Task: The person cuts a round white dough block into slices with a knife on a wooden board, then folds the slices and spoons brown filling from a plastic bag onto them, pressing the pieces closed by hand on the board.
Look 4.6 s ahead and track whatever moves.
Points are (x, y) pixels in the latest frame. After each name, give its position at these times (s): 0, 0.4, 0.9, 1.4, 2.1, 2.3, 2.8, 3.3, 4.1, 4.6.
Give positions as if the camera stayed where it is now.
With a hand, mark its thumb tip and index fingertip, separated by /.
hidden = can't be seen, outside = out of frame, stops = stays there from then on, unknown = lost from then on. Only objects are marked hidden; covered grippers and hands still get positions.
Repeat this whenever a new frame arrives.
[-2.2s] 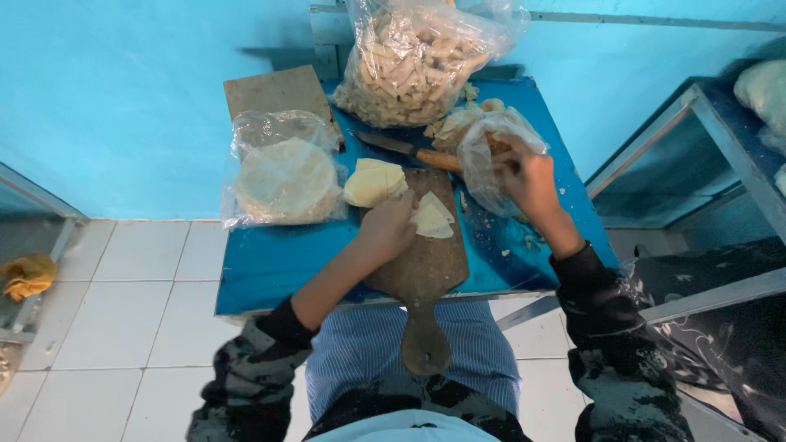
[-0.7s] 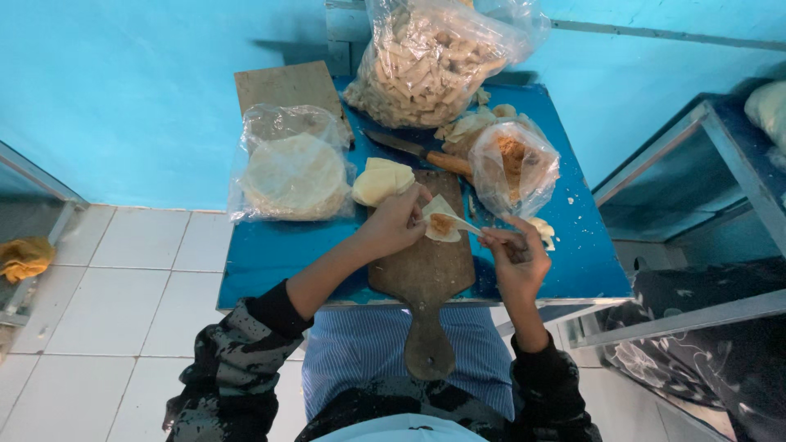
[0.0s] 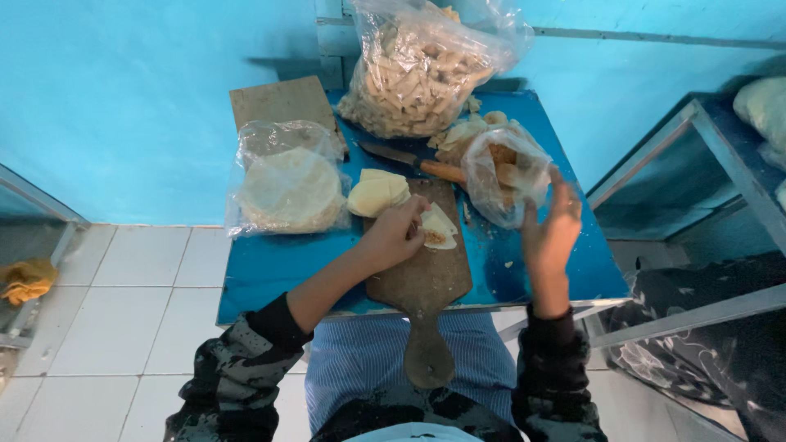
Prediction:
left hand: (423, 232)/(427, 207) (417, 231)/(420, 207) (427, 233)/(428, 213) (428, 240)/(429, 227) (431, 239)/(432, 223) (429, 242)/(427, 235) (425, 249)/(423, 237) (423, 237)/(425, 231) (422, 236)/(422, 230) (420, 229)/(424, 222)
right hand: (529, 203)/(552, 175) (454, 252)/(451, 220) (456, 249)/(475, 212) (445, 240)/(461, 205) (443, 243)/(441, 213) (445, 248)/(452, 211) (439, 240)/(440, 209) (437, 234)/(438, 205) (435, 236)/(432, 202) (440, 229)/(438, 186)

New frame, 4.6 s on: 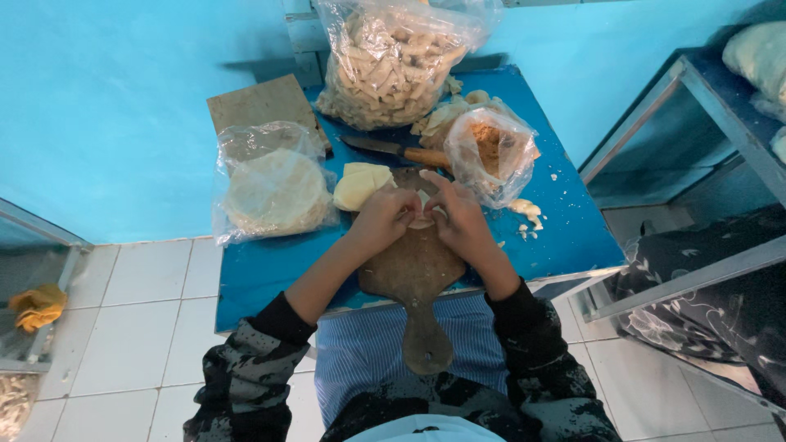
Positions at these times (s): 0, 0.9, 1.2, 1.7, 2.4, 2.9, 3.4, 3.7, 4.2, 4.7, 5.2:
small white plastic spoon: hidden hidden hidden hidden hidden hidden hidden hidden (500, 165) (515, 154) (513, 154)
triangular white dough slice: (422, 203) (421, 196) (418, 196) (424, 195) (527, 121) hidden hidden hidden hidden hidden hidden
left hand: (414, 217)/(417, 210) (413, 210)/(413, 205) (410, 195)/(414, 180) (421, 198)/(411, 166) (426, 197)/(415, 166) (424, 209)/(413, 188) (411, 216)/(403, 201) (408, 210)/(404, 201) (413, 209)/(414, 189) stops
right hand: (434, 215)/(426, 172) (426, 214)/(424, 184) (425, 200)/(424, 171) (427, 195)/(440, 151) (515, 121)/(563, 95) (495, 132)/(506, 109) (486, 163)/(489, 137) (486, 164)/(487, 135) (518, 148)/(528, 125) (549, 145)/(563, 122) (550, 147)/(565, 126)

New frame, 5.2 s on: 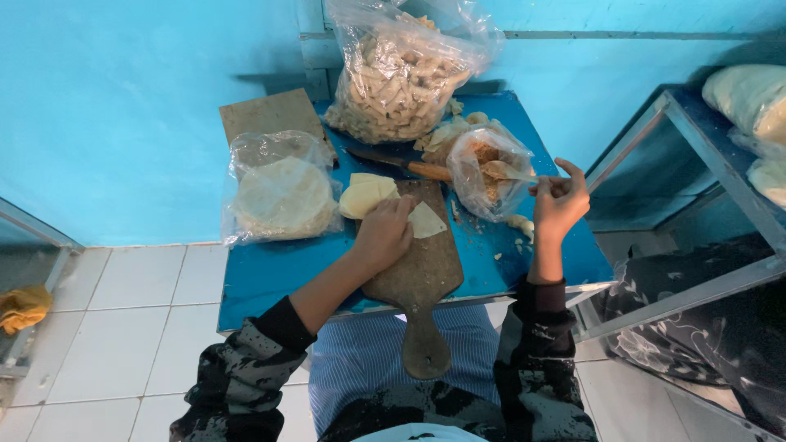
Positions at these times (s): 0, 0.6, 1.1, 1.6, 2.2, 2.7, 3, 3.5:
small white plastic spoon: (510, 173) (462, 209) (445, 219) (445, 218) (462, 207) (495, 178) stops
right hand: (544, 169)/(559, 149) (498, 203)/(507, 184) (475, 222)/(485, 200) (474, 223)/(484, 202) (500, 212)/(512, 194) (500, 204)/(518, 182) (440, 229)/(446, 203) (432, 225)/(438, 192)

